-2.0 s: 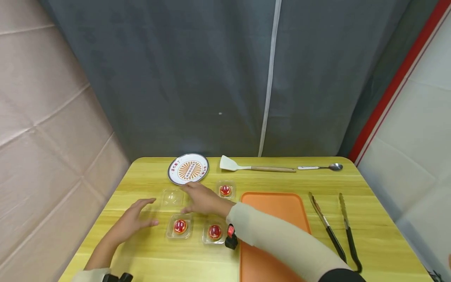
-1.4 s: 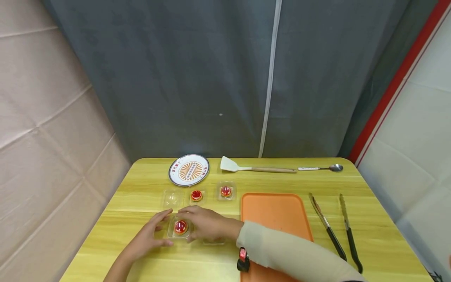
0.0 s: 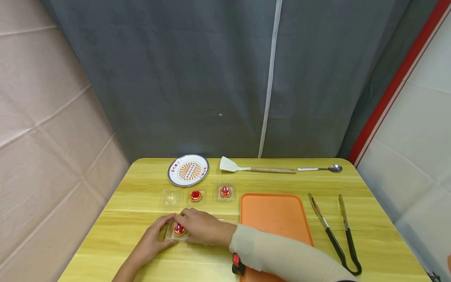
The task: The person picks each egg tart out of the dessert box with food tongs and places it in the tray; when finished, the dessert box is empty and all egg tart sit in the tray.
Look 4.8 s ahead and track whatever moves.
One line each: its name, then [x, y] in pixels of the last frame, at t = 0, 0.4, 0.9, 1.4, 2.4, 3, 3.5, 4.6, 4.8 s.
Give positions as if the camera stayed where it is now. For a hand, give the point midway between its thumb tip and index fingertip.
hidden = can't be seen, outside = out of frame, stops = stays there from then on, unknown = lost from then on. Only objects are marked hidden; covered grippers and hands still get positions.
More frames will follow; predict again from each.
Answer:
clear plastic dessert box lid: [179, 228] [179, 229] [178, 229] [179, 228] [179, 228] [179, 227] [180, 227] [180, 222] [177, 215]
left hand: [176, 230] [176, 230] [176, 230] [177, 229] [177, 228] [178, 228] [178, 229] [172, 226] [165, 221]
right hand: [178, 232] [179, 233] [179, 234] [179, 234] [179, 234] [178, 233] [177, 233] [177, 222] [174, 215]

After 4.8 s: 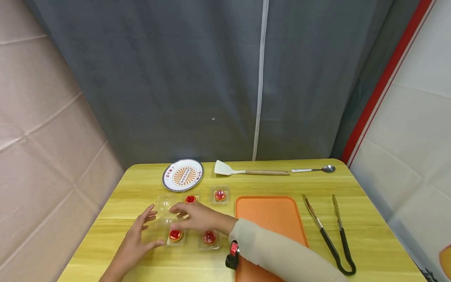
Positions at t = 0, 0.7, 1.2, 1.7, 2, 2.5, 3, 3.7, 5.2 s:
clear plastic dessert box lid: [171, 221] [164, 219] [152, 229] [152, 235] [149, 236] [149, 237] [150, 237] [147, 234] [147, 234]
left hand: [159, 227] [156, 223] [147, 231] [147, 236] [144, 237] [144, 238] [143, 239] [145, 224] [215, 197]
right hand: [168, 221] [162, 216] [155, 231] [154, 237] [152, 238] [154, 239] [154, 236] [179, 220] [221, 198]

